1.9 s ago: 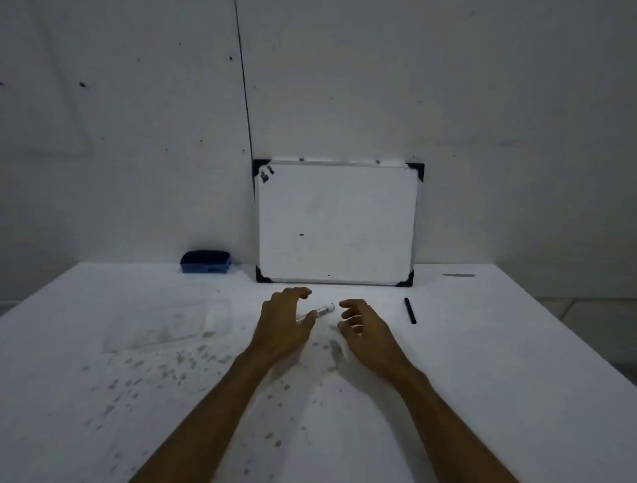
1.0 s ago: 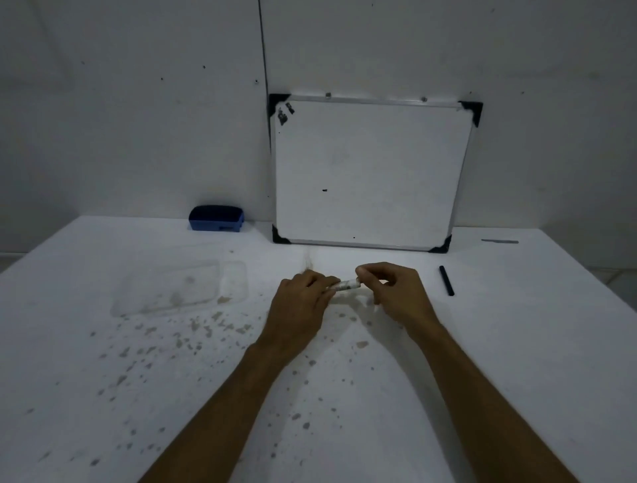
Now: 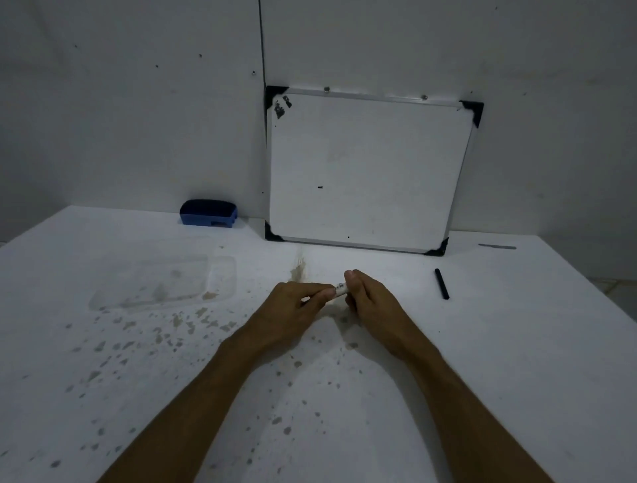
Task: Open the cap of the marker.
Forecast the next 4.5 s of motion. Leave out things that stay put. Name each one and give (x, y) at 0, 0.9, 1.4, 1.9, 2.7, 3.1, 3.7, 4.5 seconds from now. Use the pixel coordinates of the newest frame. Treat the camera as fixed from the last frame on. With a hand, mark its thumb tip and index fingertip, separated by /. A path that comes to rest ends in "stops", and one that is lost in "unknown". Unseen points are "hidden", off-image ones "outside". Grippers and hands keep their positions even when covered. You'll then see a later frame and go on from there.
white marker with black cap: (335, 293) (332, 305) (336, 301) (331, 304) (320, 315) (339, 299) (319, 319) (333, 292)
left hand: (331, 287)/(339, 283) (331, 290)/(330, 319) (335, 289)/(327, 303) (330, 288)/(325, 314) (328, 289)/(310, 329) (339, 294)/(328, 301) (335, 291)/(313, 326) (334, 292)/(334, 281)
right hand: (347, 272)/(348, 299) (348, 272)/(352, 308) (350, 279)/(357, 309) (342, 270)/(348, 314) (342, 277)/(345, 310) (347, 272)/(354, 309) (347, 277)/(347, 314) (340, 273)/(340, 299)

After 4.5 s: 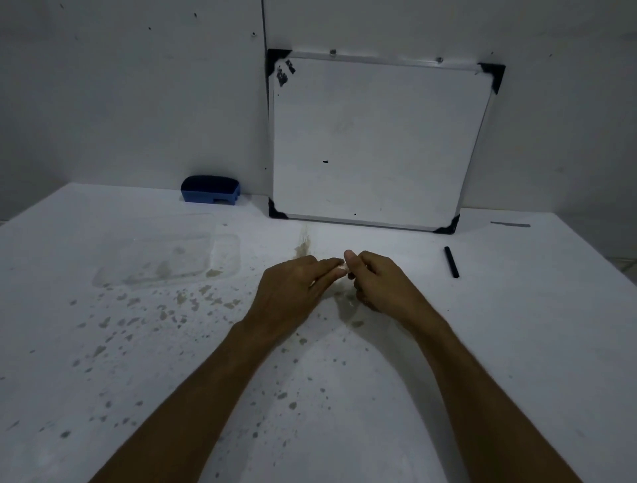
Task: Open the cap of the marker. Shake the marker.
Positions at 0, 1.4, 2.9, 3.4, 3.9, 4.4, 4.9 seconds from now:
white marker with black cap: (338, 269) (311, 241) (367, 237) (356, 241) (367, 232) (353, 239) (342, 239)
left hand: (339, 269)/(340, 258) (317, 239)/(320, 240) (321, 267)/(339, 268) (319, 262)/(341, 267) (325, 259)/(345, 265) (324, 261)/(349, 261) (320, 257)/(342, 258)
right hand: (347, 250)/(346, 277) (346, 268)/(350, 258) (366, 235)/(361, 235) (351, 239)/(349, 244) (361, 230)/(359, 236) (342, 238)/(342, 246) (334, 239)/(337, 250)

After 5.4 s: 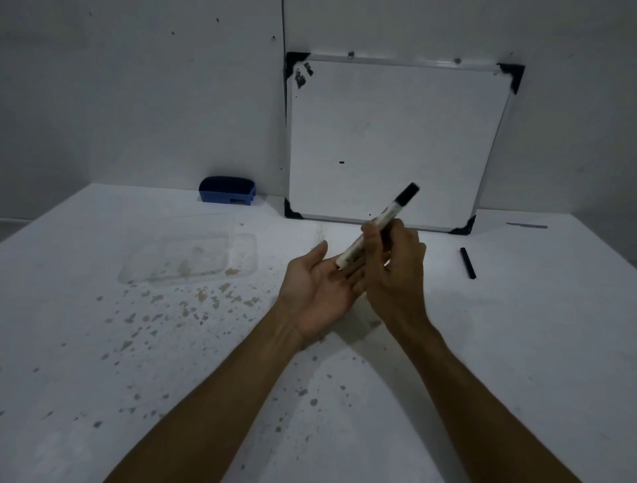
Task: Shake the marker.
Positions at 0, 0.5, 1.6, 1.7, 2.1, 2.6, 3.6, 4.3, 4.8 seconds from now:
white marker with black cap: (377, 225) (394, 216) (405, 228) (403, 227) (406, 219) (386, 231) (375, 237) (377, 209) (362, 230)
black ink cartridge: hidden (339, 267) (359, 256) hidden hidden hidden hidden hidden (330, 272)
left hand: (330, 248)/(370, 255) (344, 252)/(372, 250) (353, 261)/(362, 256) (353, 258)/(360, 255) (344, 249)/(360, 254) (347, 253)/(359, 257) (340, 256)/(359, 259) stops
right hand: (372, 223)/(366, 237) (374, 223)/(368, 234) (401, 221)/(387, 237) (398, 221)/(385, 237) (389, 223)/(383, 229) (376, 230)/(371, 237) (369, 231)/(364, 241) (369, 208)/(367, 226) (354, 220)/(354, 237)

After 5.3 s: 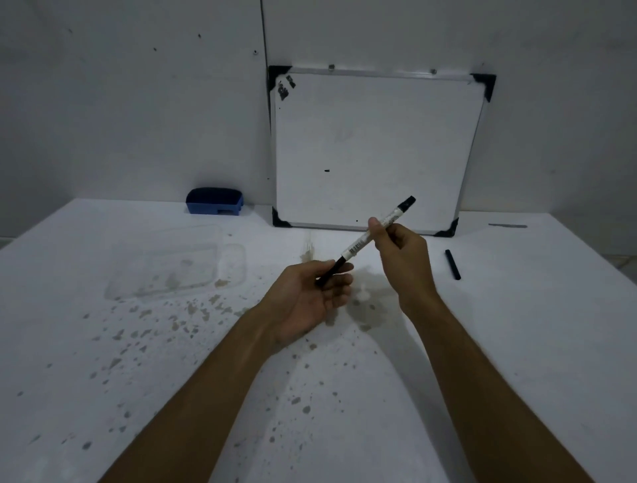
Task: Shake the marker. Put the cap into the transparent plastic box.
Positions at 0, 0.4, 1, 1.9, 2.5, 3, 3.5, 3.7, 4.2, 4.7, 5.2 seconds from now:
white marker with black cap: (378, 228) (392, 246) (359, 261) (353, 269) (350, 274) stops
black ink cartridge: (330, 273) (307, 256) (300, 257) (304, 267) (245, 231) (244, 225) (279, 255) (274, 251) (265, 266) hidden hidden
transparent plastic box: (176, 265) (176, 265) (176, 265) (176, 265) (176, 265) (207, 270) (202, 271) (202, 271) (202, 271) (211, 277) (213, 271)
left hand: (335, 267)/(354, 272) (298, 262)/(307, 266) (300, 260)/(303, 265) (280, 276)/(286, 271) (187, 277)/(162, 252) (191, 276)/(171, 240) (196, 283)/(177, 246) (195, 282)/(178, 247) (197, 287)/(172, 243) (193, 307)/(164, 247) (195, 294)/(177, 251)
right hand: (374, 217)/(368, 237) (387, 241)/(382, 246) (351, 254)/(356, 259) (304, 253)/(296, 258) (226, 242)/(244, 220) (226, 243)/(243, 215) (275, 264)/(277, 241) (276, 265)/(283, 248) (269, 257)/(270, 255) (161, 235)/(179, 247) (165, 227)/(173, 244)

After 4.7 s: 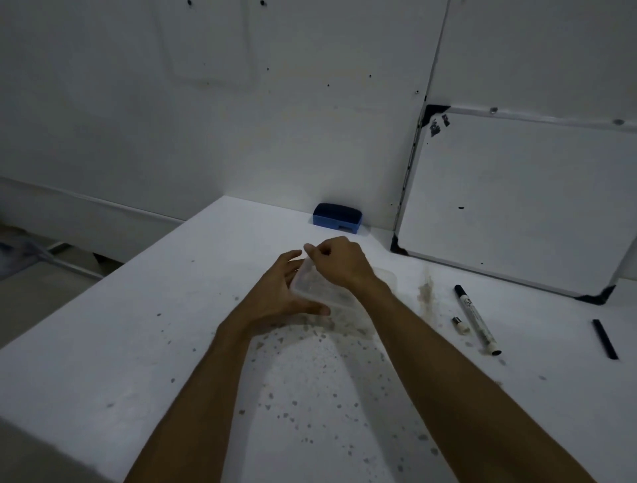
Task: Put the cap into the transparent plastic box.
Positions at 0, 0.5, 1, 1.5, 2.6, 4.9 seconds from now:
transparent plastic box: (340, 290) (345, 285) (353, 288) (362, 292) (366, 293) (354, 285)
left hand: (328, 315)/(304, 253) (332, 303)/(317, 260) (339, 307)/(324, 260) (348, 300)/(332, 269) (351, 314)/(339, 272) (343, 297)/(328, 274)
right hand: (306, 243)/(313, 256) (310, 237)/(311, 252) (312, 229)/(328, 252) (305, 229)/(331, 257) (304, 230)/(334, 252) (310, 276)/(311, 265)

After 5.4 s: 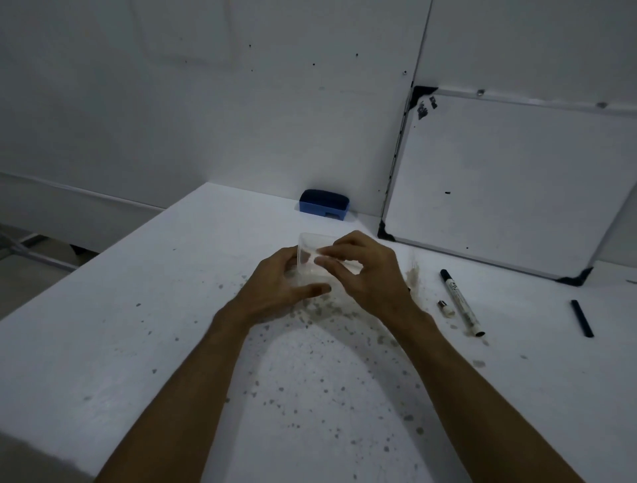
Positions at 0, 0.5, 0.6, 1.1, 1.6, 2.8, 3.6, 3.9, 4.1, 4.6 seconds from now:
transparent plastic box: (343, 267) (341, 269) (339, 269) (338, 272) (330, 273) (331, 278) (335, 280) (334, 280) (338, 280) (339, 286)
left hand: (334, 281)/(306, 254) (325, 289)/(305, 249) (328, 292)/(304, 245) (317, 289)/(301, 250) (338, 295)/(295, 231) (322, 288)/(296, 246) (327, 291)/(299, 242) (324, 289)/(299, 240) (330, 296)/(306, 246) (329, 300)/(308, 250)
right hand: (320, 260)/(321, 250) (357, 288)/(361, 265) (363, 279)/(364, 264) (382, 249)/(385, 239) (362, 245)/(372, 263) (358, 255)/(373, 254) (367, 255)/(386, 254) (372, 249)/(387, 249) (369, 260)/(388, 258) (379, 268)/(392, 274)

